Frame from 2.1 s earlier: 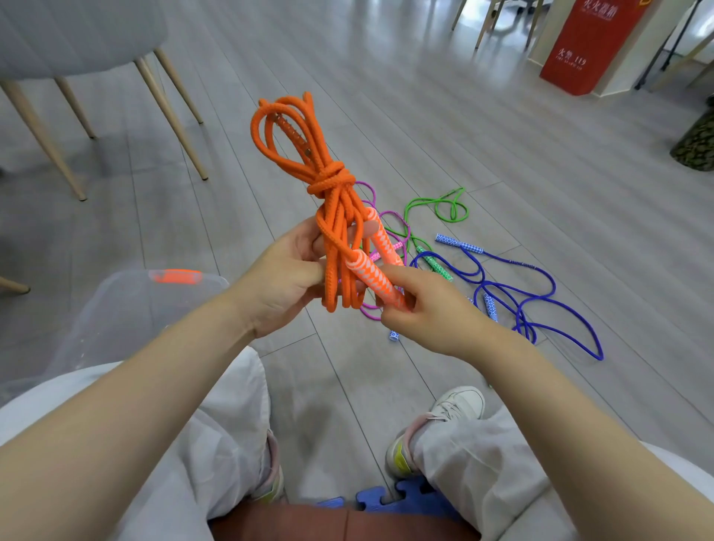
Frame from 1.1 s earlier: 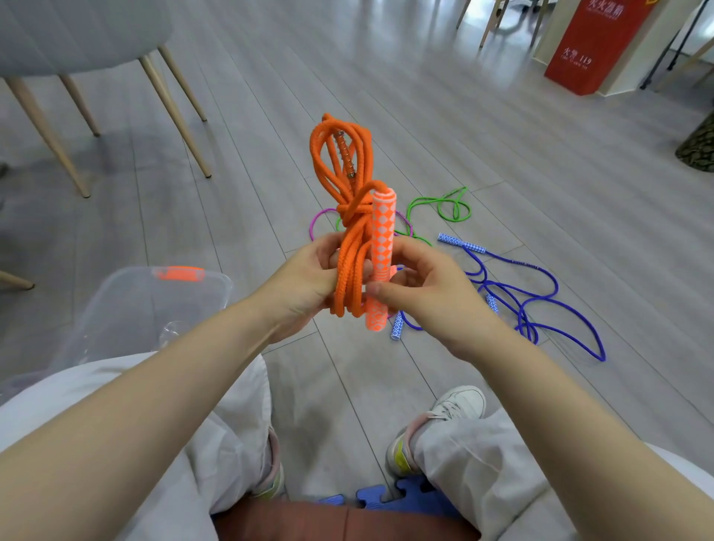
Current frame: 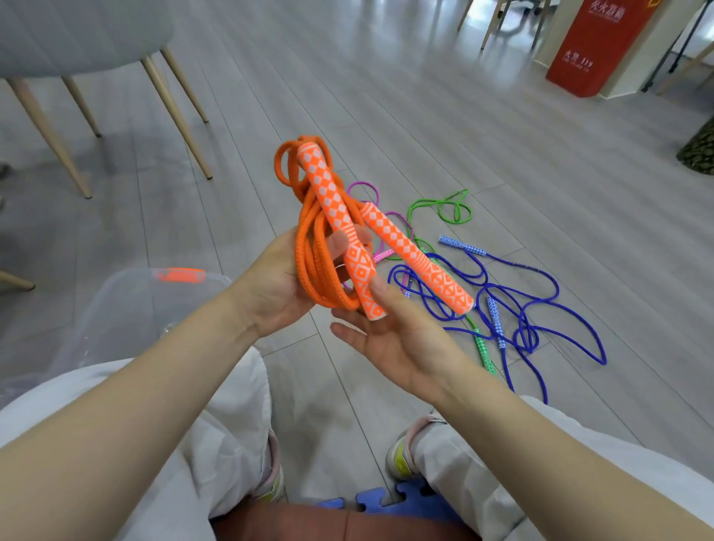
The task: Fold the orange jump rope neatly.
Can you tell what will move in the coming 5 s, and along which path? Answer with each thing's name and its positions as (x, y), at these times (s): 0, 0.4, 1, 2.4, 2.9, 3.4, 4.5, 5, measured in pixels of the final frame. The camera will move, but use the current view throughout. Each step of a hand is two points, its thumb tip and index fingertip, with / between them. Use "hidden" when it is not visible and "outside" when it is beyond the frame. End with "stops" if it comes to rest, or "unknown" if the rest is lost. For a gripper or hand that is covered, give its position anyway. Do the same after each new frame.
orange jump rope: (331, 223) (339, 225) (342, 218) (391, 263) (402, 272) (453, 272) (478, 257) (388, 228)
left hand: (349, 236)/(367, 224) (359, 251)/(373, 229) (360, 250)/(381, 227) (372, 313)/(397, 276) (386, 307)/(392, 266) (362, 310)/(347, 299) (333, 330)/(315, 336) (325, 255)/(350, 244)
right hand: (362, 281)/(343, 286) (380, 286)/(351, 290) (392, 259)/(364, 269) (436, 217)/(378, 244) (420, 219)/(389, 248) (479, 234)/(467, 243) (527, 204)/(518, 220) (409, 180)/(407, 189)

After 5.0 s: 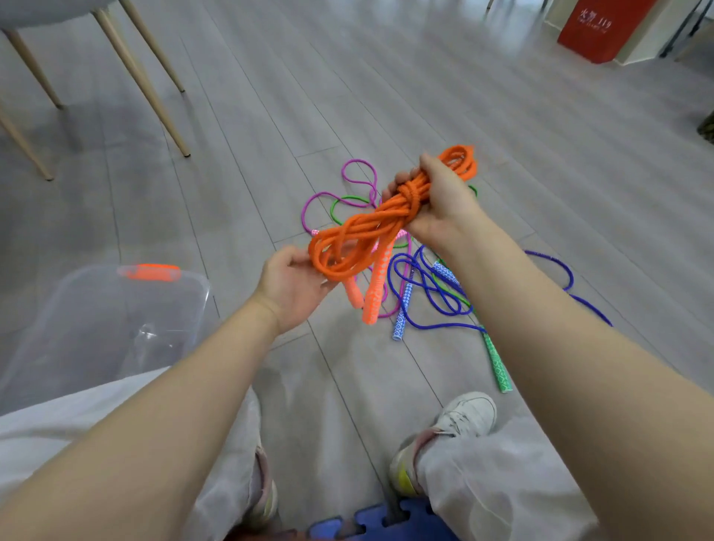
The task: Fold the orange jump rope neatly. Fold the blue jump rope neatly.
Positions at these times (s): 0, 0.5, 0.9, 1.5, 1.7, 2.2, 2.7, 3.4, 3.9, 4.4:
orange jump rope: (390, 218) (346, 242) (298, 294) (287, 301) stops
blue jump rope: (424, 288) (424, 288) (424, 288) (421, 288) (419, 284) (416, 280) (362, 306) (358, 262) (380, 251) (393, 242)
left hand: (315, 255)/(345, 240) (352, 256)/(353, 258) (312, 282)/(308, 284) (298, 291)/(293, 273) (316, 299)/(315, 288) (357, 270)/(359, 274) (336, 211)/(342, 228) (356, 171)/(357, 190) (371, 175)/(395, 190) (409, 195)/(432, 227)
right hand: (419, 159)/(417, 172) (350, 188)/(346, 198) (373, 261)/(374, 270) (397, 305)/(409, 293) (395, 296)/(400, 296) (402, 245)/(399, 251) (351, 289)/(347, 276) (387, 216)/(392, 206) (470, 135)/(461, 141) (460, 104)/(442, 127)

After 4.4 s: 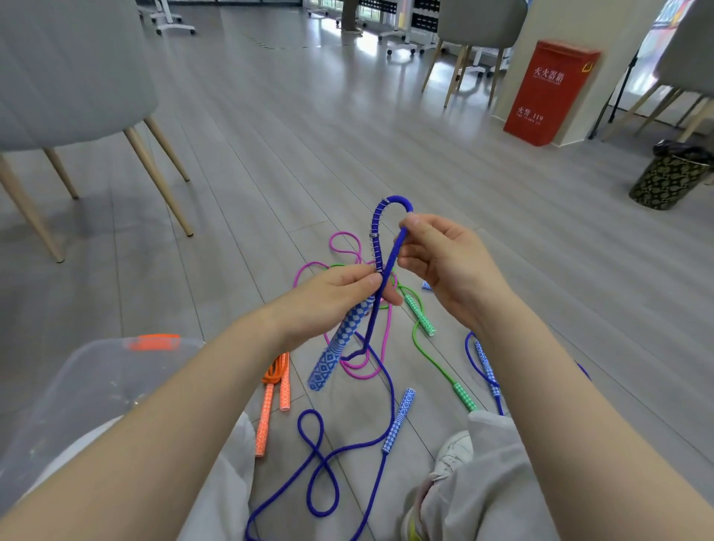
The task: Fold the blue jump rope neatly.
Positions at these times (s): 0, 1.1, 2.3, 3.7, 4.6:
blue jump rope: (371, 307) (322, 293) (283, 266) (238, 260) (323, 309)
left hand: (379, 273)/(397, 295) (341, 259)/(356, 277) (287, 232)/(293, 238) (241, 218)/(253, 217) (359, 294)/(354, 311)
right hand: (408, 213)/(398, 228) (378, 268)/(372, 279) (430, 259)/(418, 255) (447, 263)/(438, 265) (377, 271)/(383, 276)

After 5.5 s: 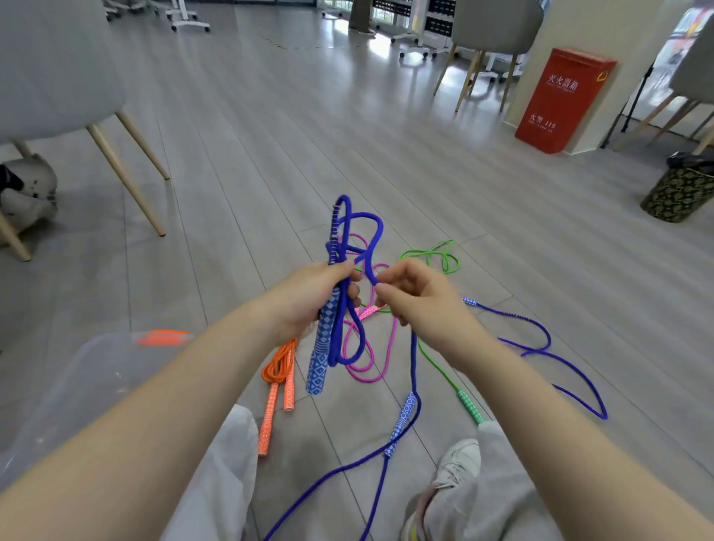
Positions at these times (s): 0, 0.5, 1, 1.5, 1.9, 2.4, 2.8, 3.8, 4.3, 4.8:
blue jump rope: (340, 296) (343, 286) (252, 244) (362, 292) (364, 299) (251, 236) (347, 269) (235, 227) (357, 297) (349, 315)
left hand: (356, 262)/(366, 278) (355, 262)/(364, 277) (245, 214)/(256, 226) (378, 278)/(390, 280) (378, 292)/(379, 303) (253, 209)/(263, 215) (356, 246)/(366, 250) (235, 212)/(237, 217) (379, 283)/(387, 288) (386, 297)/(386, 306)
right hand: (378, 287)/(378, 286) (374, 304)/(379, 297) (464, 282)/(459, 299) (388, 282)/(385, 292) (390, 288)/(407, 306) (478, 260)/(465, 258) (387, 273)/(378, 264) (437, 291)/(432, 296) (385, 278)/(377, 275) (380, 291)/(394, 281)

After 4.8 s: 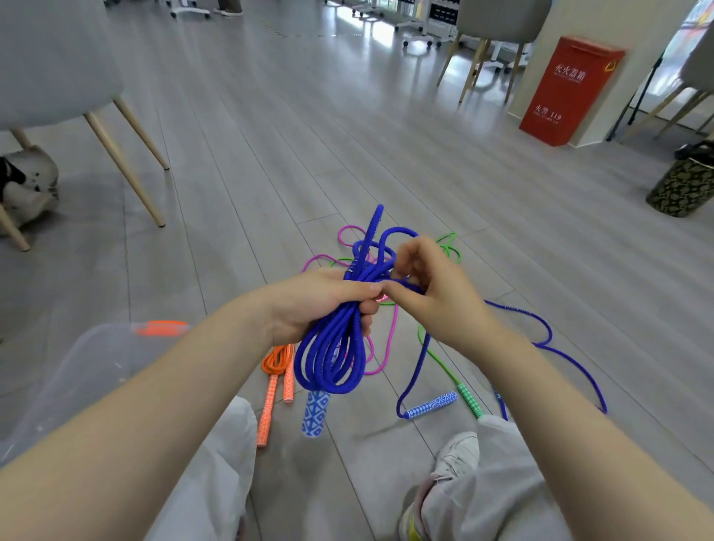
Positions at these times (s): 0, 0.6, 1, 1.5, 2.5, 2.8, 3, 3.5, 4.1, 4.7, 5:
blue jump rope: (348, 307) (266, 232) (347, 273) (350, 270) (413, 328) (368, 320) (345, 279) (379, 401) (345, 299) (352, 403) (363, 379)
left hand: (386, 289)/(386, 297) (273, 205)/(276, 214) (365, 252)/(370, 262) (366, 250)/(376, 263) (391, 347)/(392, 335) (362, 323)/(355, 308) (337, 286)/(328, 282) (365, 399)/(363, 389) (341, 313)/(350, 320) (338, 402)/(346, 394) (352, 367)/(358, 357)
right hand: (380, 283)/(394, 273) (465, 257)/(460, 267) (384, 263)/(382, 260) (376, 283)/(377, 268) (448, 273)/(447, 284) (437, 256)/(427, 265) (392, 347)/(382, 360) (383, 345)/(403, 348) (345, 324)/(352, 330) (360, 396)/(360, 385) (371, 352)/(395, 346)

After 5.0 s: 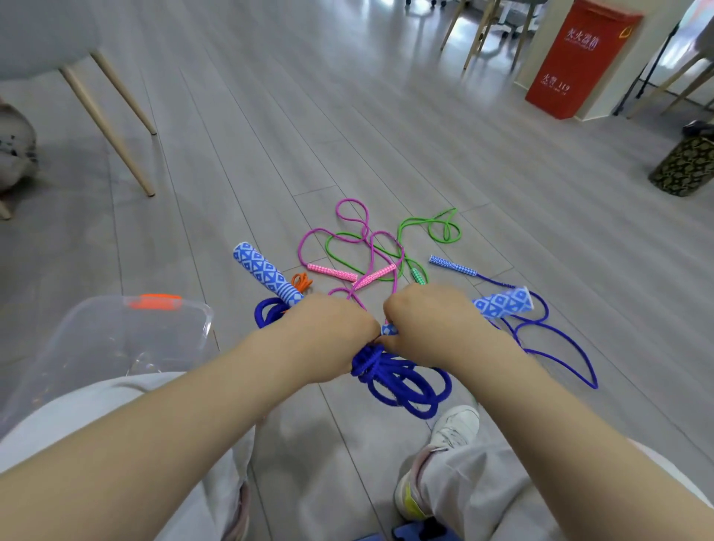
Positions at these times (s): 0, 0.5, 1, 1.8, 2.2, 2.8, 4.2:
blue jump rope: (368, 357) (363, 300) (368, 291) (368, 271) (371, 253) (365, 230) (375, 236)
left hand: (357, 345)/(363, 334) (351, 323)/(346, 301) (373, 319)/(358, 284) (357, 285)/(358, 298) (371, 264)/(375, 272) (361, 220)/(371, 236) (384, 251)/(395, 255)
right hand: (377, 330)/(402, 324) (385, 285)/(384, 270) (396, 268)/(394, 251) (382, 269)/(386, 260) (371, 271)/(379, 262) (352, 265)/(349, 287) (360, 273)/(358, 292)

